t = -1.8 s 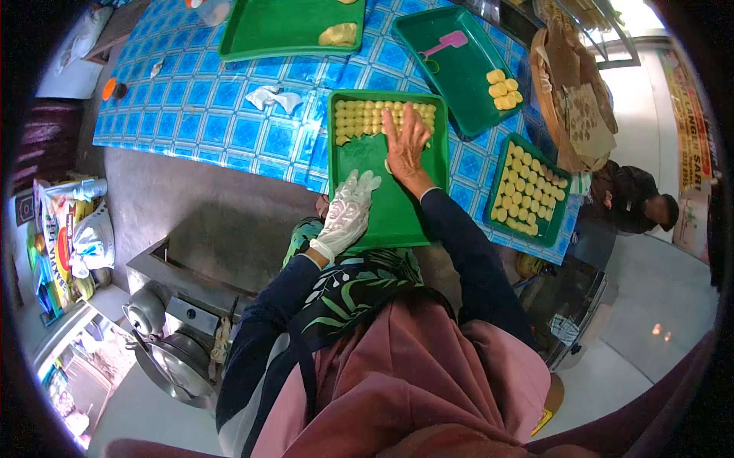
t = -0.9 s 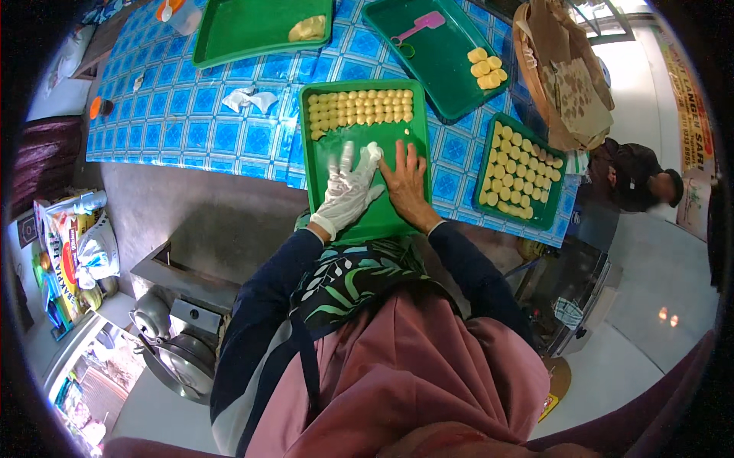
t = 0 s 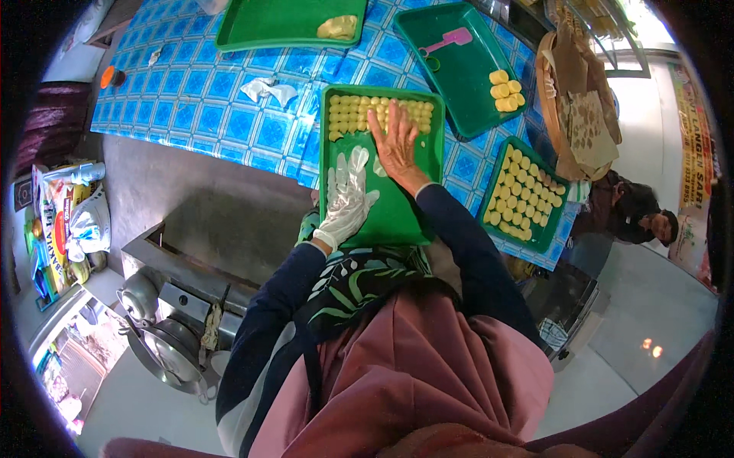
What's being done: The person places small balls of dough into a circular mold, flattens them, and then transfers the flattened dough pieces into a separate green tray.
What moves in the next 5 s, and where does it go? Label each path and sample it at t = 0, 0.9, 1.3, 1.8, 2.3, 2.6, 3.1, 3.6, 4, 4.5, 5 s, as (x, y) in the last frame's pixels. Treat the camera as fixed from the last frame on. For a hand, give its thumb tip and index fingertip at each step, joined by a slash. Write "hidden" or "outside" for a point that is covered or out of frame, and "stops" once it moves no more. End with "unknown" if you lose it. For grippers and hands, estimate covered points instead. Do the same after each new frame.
yellow filling disc: (499, 77) (499, 77) (499, 77) (499, 77) (499, 77) (499, 79) (496, 75) (493, 66) (389, 162) (385, 164) (387, 169)
left hand: (374, 194)/(362, 157) (385, 189)/(379, 151) (387, 182)/(385, 150) (391, 197)/(395, 164) (366, 167)/(357, 158) (371, 172)/(360, 155) (372, 169)/(363, 170) (378, 175)/(368, 187) (373, 171)/(367, 174) (375, 173)/(362, 168) (376, 163)/(369, 158)
right hand: (385, 133)/(370, 109) (406, 172)/(394, 149) (406, 175)/(393, 155) (411, 183)/(398, 165) (500, 77)/(499, 68) (501, 73)/(500, 70) (496, 75)/(500, 69) (489, 72)/(492, 62) (388, 171)/(379, 154) (391, 172)/(381, 156) (381, 179)/(377, 164)

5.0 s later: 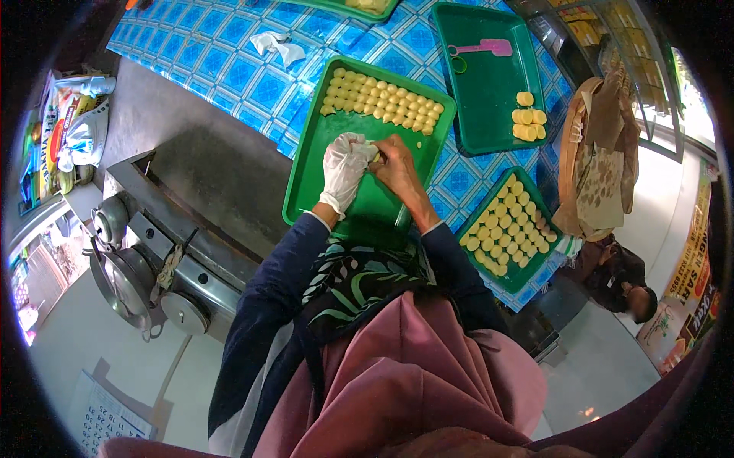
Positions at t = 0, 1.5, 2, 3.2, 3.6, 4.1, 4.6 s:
pale dough wrapper: (375, 158) (379, 156) (376, 150) (352, 163) (346, 172) (356, 168) (356, 166)
yellow filling disc: (376, 157) (379, 151) (374, 147) (347, 157) (348, 161) (350, 167) hidden
left hand: (368, 147)/(362, 140) (374, 152)/(380, 143) (362, 144)/(370, 137) (357, 173)/(381, 127) (350, 166)/(372, 134) (360, 149)/(373, 133) (353, 163)/(365, 153)
right hand: (370, 165)/(370, 149) (389, 154)/(389, 150) (392, 167)/(394, 145) (365, 169)/(367, 159) (365, 171)/(362, 162) (379, 169)/(369, 143) (374, 162)/(378, 148)

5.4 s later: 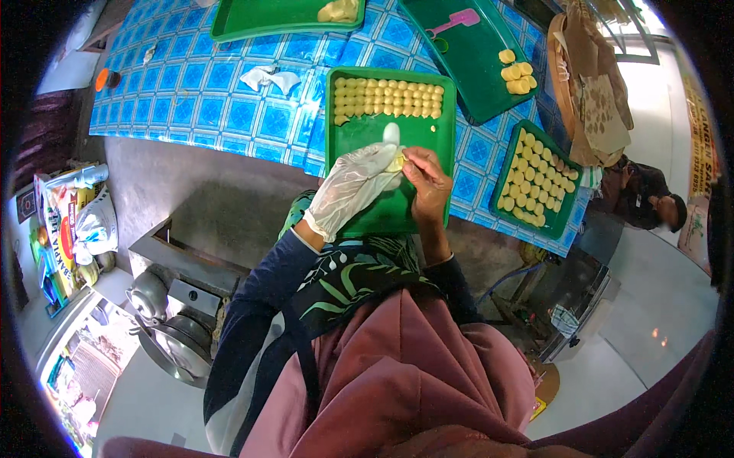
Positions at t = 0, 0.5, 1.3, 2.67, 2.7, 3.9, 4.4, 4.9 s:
pale dough wrapper: (396, 163) (394, 170) (386, 162) (384, 168) (384, 169) (371, 173) (381, 177) (476, 191)
left hand: (389, 163)/(393, 153) (387, 156)/(394, 151) (396, 170)/(397, 154) (383, 142)/(401, 122) (383, 141)/(400, 120) (337, 127)/(363, 110) (328, 123)/(359, 107) (447, 128)/(441, 122)
right hand: (402, 168)/(405, 152) (402, 170)/(402, 157) (401, 180)/(398, 164) (385, 190)/(411, 159) (385, 189)/(411, 161) (370, 184)/(382, 161) (382, 183)/(388, 166) (476, 194)/(478, 179)

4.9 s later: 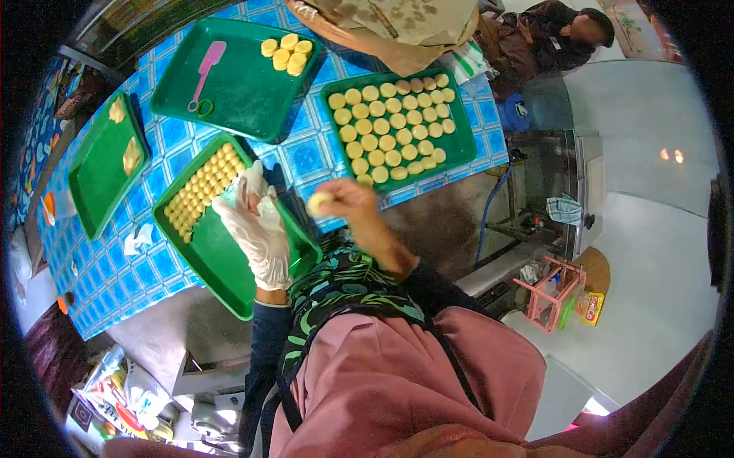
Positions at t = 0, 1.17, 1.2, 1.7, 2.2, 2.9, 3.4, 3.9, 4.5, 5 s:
pale dough wrapper: (320, 204) hidden hidden (438, 160) (442, 149) (449, 157) (446, 162) (443, 164) (443, 156) hidden
left hand: (223, 198)/(244, 174) (200, 225)/(222, 200) (201, 224)/(222, 201) (207, 224)/(231, 199) (208, 225)/(234, 198) (212, 229)/(234, 203) (217, 227)/(239, 200) (216, 232)/(237, 205) (195, 269)/(215, 232) (210, 264)/(230, 243)
right hand: (318, 208)/(316, 189) (438, 153)/(436, 146) (434, 154)/(433, 147) (437, 162)/(438, 152) (441, 153)/(443, 141) (451, 157)/(453, 148) (441, 160)/(447, 156) (442, 164)/(450, 163) (440, 147)/(434, 140) (308, 167)/(289, 164)

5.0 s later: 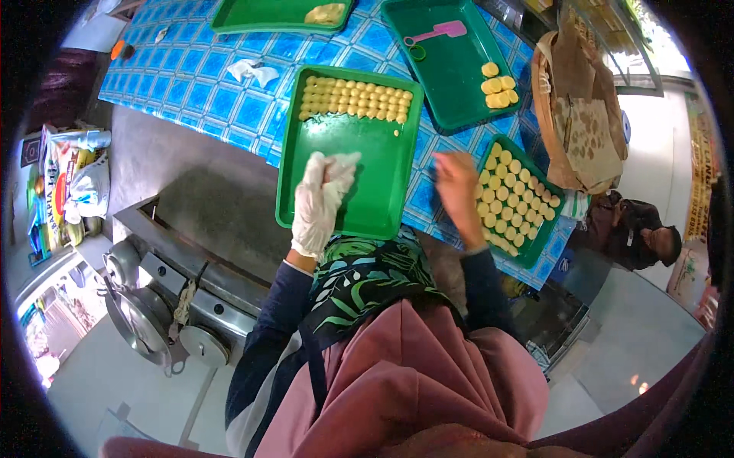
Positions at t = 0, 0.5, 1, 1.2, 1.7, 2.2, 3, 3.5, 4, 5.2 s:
small pale dough piece: (304, 116) (309, 112) (335, 125) (315, 119) (359, 139) (346, 148) (349, 146) stops
left hand: (315, 155)/(340, 157) (287, 176)/(306, 162) (280, 164)/(304, 162) (279, 159)/(306, 159) (347, 170)/(338, 137) (342, 178)/(328, 146) (334, 183)/(324, 151) (338, 180)/(324, 146) (363, 166)/(357, 128) (344, 170)/(329, 135)
right hand: (442, 169)/(436, 154) (317, 121)/(311, 114) (338, 123)/(342, 122) (325, 123)/(321, 119) (367, 143)/(370, 138) (352, 152)/(353, 147) (350, 113)/(329, 92) (371, 118)/(357, 96) (381, 157)/(365, 136) (374, 163)/(352, 143)

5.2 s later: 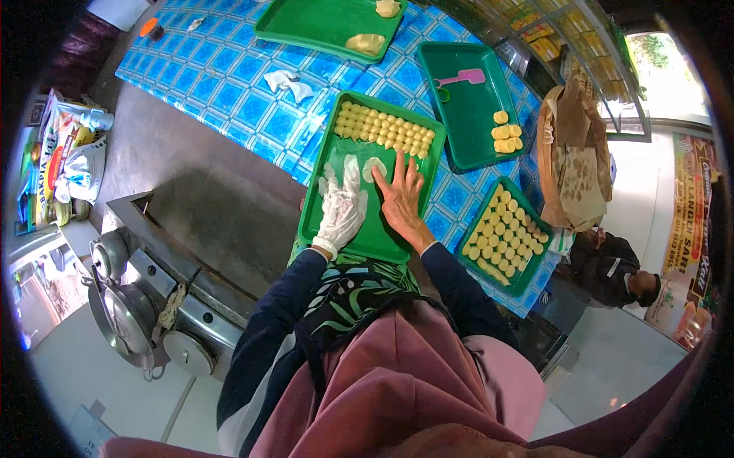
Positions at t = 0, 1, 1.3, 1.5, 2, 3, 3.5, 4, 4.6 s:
yellow filling disc: (500, 117) (508, 119) (497, 114) (500, 115) (495, 111) (452, 124) hidden hidden (454, 134)
left hand: (363, 194)/(355, 160) (389, 186)/(384, 152) (375, 184)/(369, 155) (357, 193)/(350, 173) (355, 189)/(349, 174) (365, 177)/(359, 176) (369, 176)/(367, 179) (366, 171)/(362, 164) (364, 171)/(355, 168)
right hand: (390, 191)/(372, 169) (508, 119)/(508, 109) (493, 116)/(492, 107) (496, 117)/(496, 110) (493, 112)/(495, 106) (452, 128)/(449, 122) (457, 145)/(453, 139) (449, 134)/(445, 128) (450, 139)/(452, 126)

